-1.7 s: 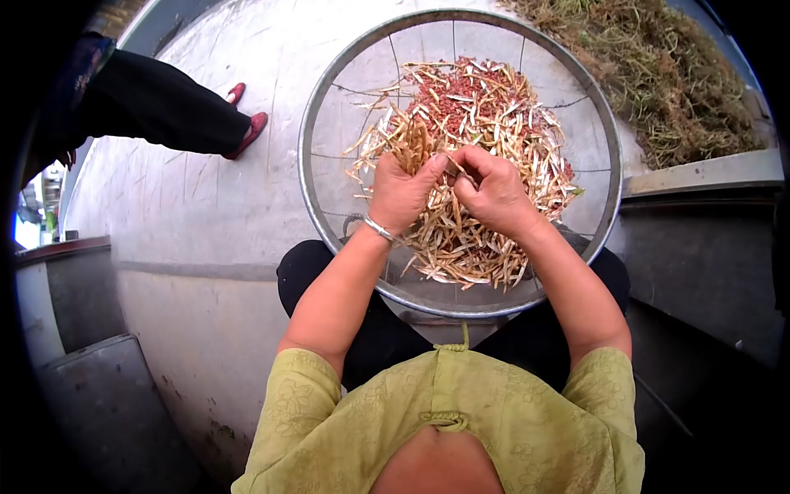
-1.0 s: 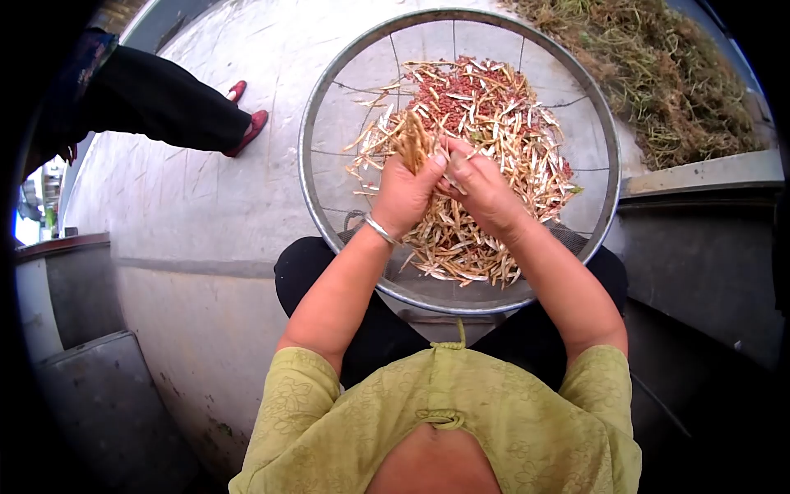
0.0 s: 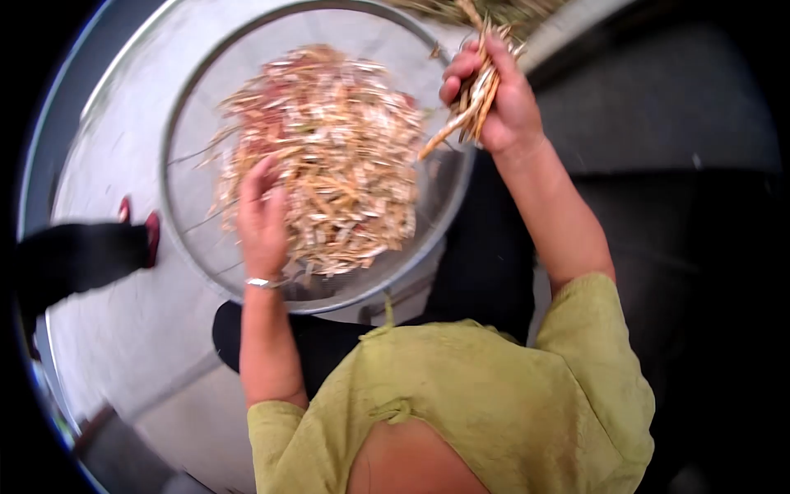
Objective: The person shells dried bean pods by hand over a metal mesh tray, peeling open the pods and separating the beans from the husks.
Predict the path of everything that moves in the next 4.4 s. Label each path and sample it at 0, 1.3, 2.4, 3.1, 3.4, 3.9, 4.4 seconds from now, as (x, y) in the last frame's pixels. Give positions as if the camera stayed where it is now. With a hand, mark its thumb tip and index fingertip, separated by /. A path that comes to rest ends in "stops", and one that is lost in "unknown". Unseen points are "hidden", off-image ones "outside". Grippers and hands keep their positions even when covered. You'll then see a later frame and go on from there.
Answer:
pile of dried bean pods: (331, 173) (331, 173) (325, 199) (309, 214) (324, 208) (357, 195) (322, 209)
left hand: (277, 188)/(270, 158) (233, 205)/(236, 185) (146, 242)/(140, 223) (138, 260)/(131, 239) (143, 254)/(138, 233) (166, 227)/(165, 205) (224, 205)/(227, 189)
right hand: (496, 35)/(477, 50) outside (254, 213)/(242, 187) (196, 186)/(195, 153) (300, 272)/(270, 258) (331, 145)/(317, 137) (293, 127)/(296, 146)

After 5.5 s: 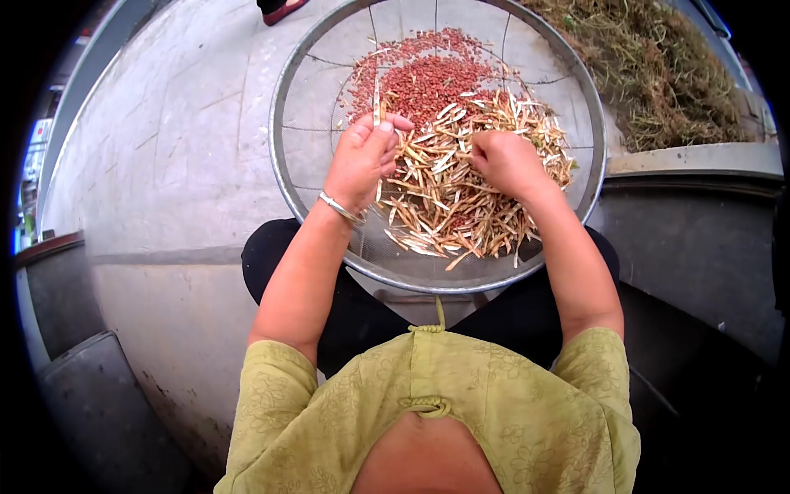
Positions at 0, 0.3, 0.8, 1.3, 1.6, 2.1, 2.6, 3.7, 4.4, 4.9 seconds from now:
bunch of dried bean husks: (378, 114) (402, 120) (378, 104) (403, 117) (426, 120) (391, 107) (437, 143) (407, 119) (401, 121) (414, 120)
left hand: (394, 123)/(409, 126) (425, 131)/(433, 125) (396, 114)/(403, 121) (426, 126)/(432, 120) (445, 136)/(453, 124) (411, 114)/(419, 119) (443, 164)/(456, 151) (430, 131)/(446, 131) (428, 127)/(437, 122) (441, 127)/(448, 120)
right hand: (480, 157)/(484, 156) (451, 136)/(456, 145) (482, 189)/(486, 182) (456, 141)/(456, 151) (445, 140)/(434, 149) (437, 155)/(429, 155) (447, 143)/(446, 140) (525, 115)/(528, 118) (478, 126)/(470, 129) (467, 122)/(452, 128)

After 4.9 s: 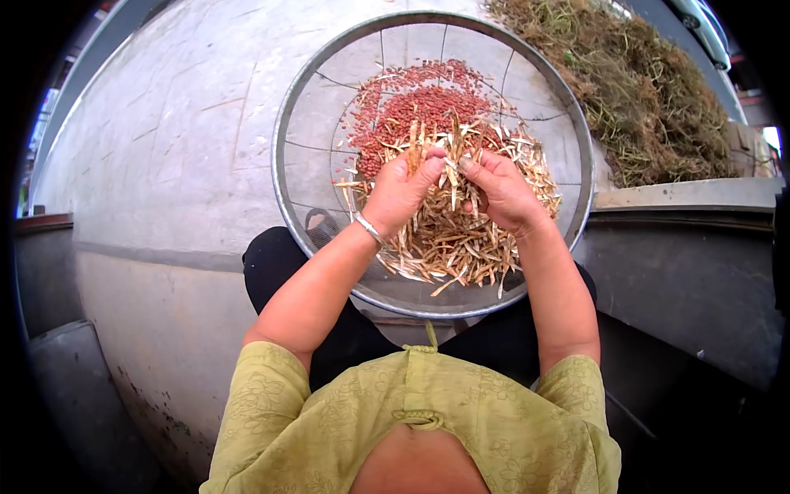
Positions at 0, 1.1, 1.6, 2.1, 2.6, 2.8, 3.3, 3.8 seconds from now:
bunch of dried bean husks: (415, 151) (369, 119) (392, 129) (404, 147) (409, 150) (420, 158) (398, 139) (406, 141)
left hand: (440, 160)/(447, 153) (391, 125)/(396, 143) (414, 136)/(419, 147) (428, 157)/(434, 153) (435, 159)/(443, 154) (448, 167)/(450, 164) (427, 155)/(423, 156) (436, 157)/(430, 158)
right hand: (465, 157)/(449, 161) (519, 201)/(530, 178) (485, 160)/(482, 149) (484, 146)/(478, 145) (470, 163)/(465, 129) (462, 176)/(464, 117) (446, 178)/(445, 167) (444, 171)/(441, 177)

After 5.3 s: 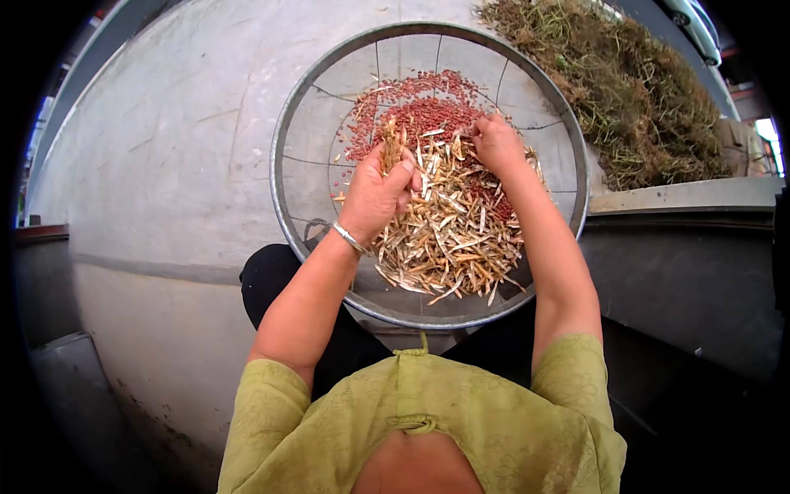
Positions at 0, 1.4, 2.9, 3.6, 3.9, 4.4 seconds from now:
bunch of dried bean husks: (390, 148) (401, 156) (368, 142) (409, 159) (421, 173) (388, 157)
left hand: (413, 160)/(411, 162) (432, 170)/(429, 170) (398, 148)/(402, 154) (437, 170)/(439, 164) (457, 178)/(451, 160) (407, 154)/(420, 168)
right hand: (480, 135)/(477, 131) (443, 178)/(438, 186) (449, 222)/(443, 213) (517, 141)/(507, 138) (459, 166)/(455, 162) (460, 170)/(451, 155)

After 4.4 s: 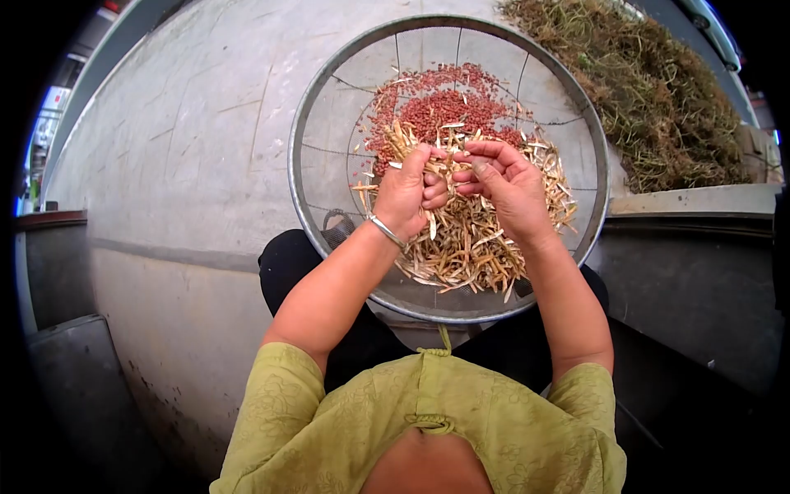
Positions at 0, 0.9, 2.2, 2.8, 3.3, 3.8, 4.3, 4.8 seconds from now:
bunch of dried bean husks: (405, 146) (389, 141) (389, 135) (373, 133) (408, 146) (422, 150) (436, 154) (421, 149)
left hand: (424, 143)/(437, 158) (403, 135)/(410, 161) (417, 139)/(421, 156) (404, 140)/(412, 144) (443, 159)/(442, 160) (441, 165)/(441, 167) (448, 171)/(437, 169) (441, 161)/(435, 159)
right hand: (477, 160)/(468, 145) (547, 178)/(556, 162) (456, 167)/(458, 149) (478, 166)/(475, 167) (464, 164)/(458, 172) (449, 172)/(450, 175) (456, 179)/(462, 180) (464, 168)/(462, 164)

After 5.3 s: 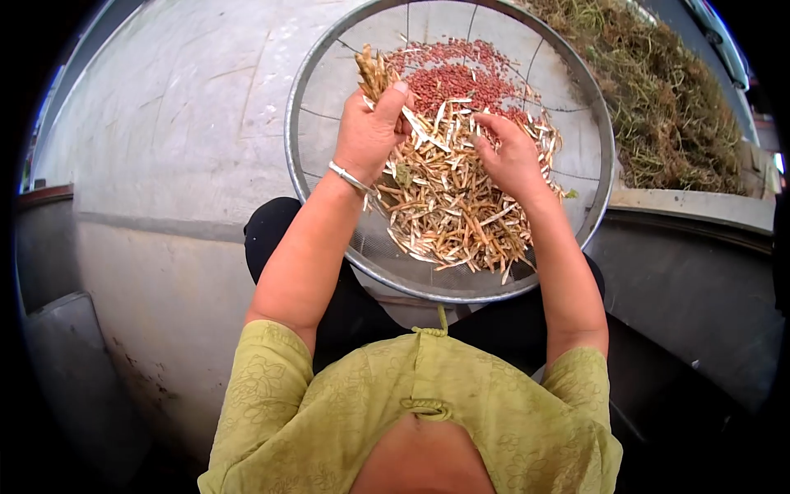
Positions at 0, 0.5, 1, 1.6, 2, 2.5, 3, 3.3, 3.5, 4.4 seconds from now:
bunch of dried bean husks: (377, 78) (343, 74) (412, 95) (425, 112) (434, 116) (442, 124) (443, 124) (444, 123) (429, 112) (364, 80)
left hand: (406, 83)/(411, 97) (375, 75)/(378, 90) (441, 113)/(446, 115) (449, 126)/(448, 127) (460, 135)/(462, 133) (471, 143)/(465, 148) (461, 144)/(459, 151) (461, 144)/(457, 156) (450, 131)/(445, 146) (391, 88)/(399, 90)
right hand: (477, 135)/(481, 117) (434, 210)/(425, 193) (504, 132)/(505, 131) (490, 149)/(487, 133) (483, 143)/(482, 145) (468, 159)/(474, 165) (466, 160)/(471, 166) (470, 159)/(469, 164) (464, 165)/(460, 170) (445, 170)/(437, 157)

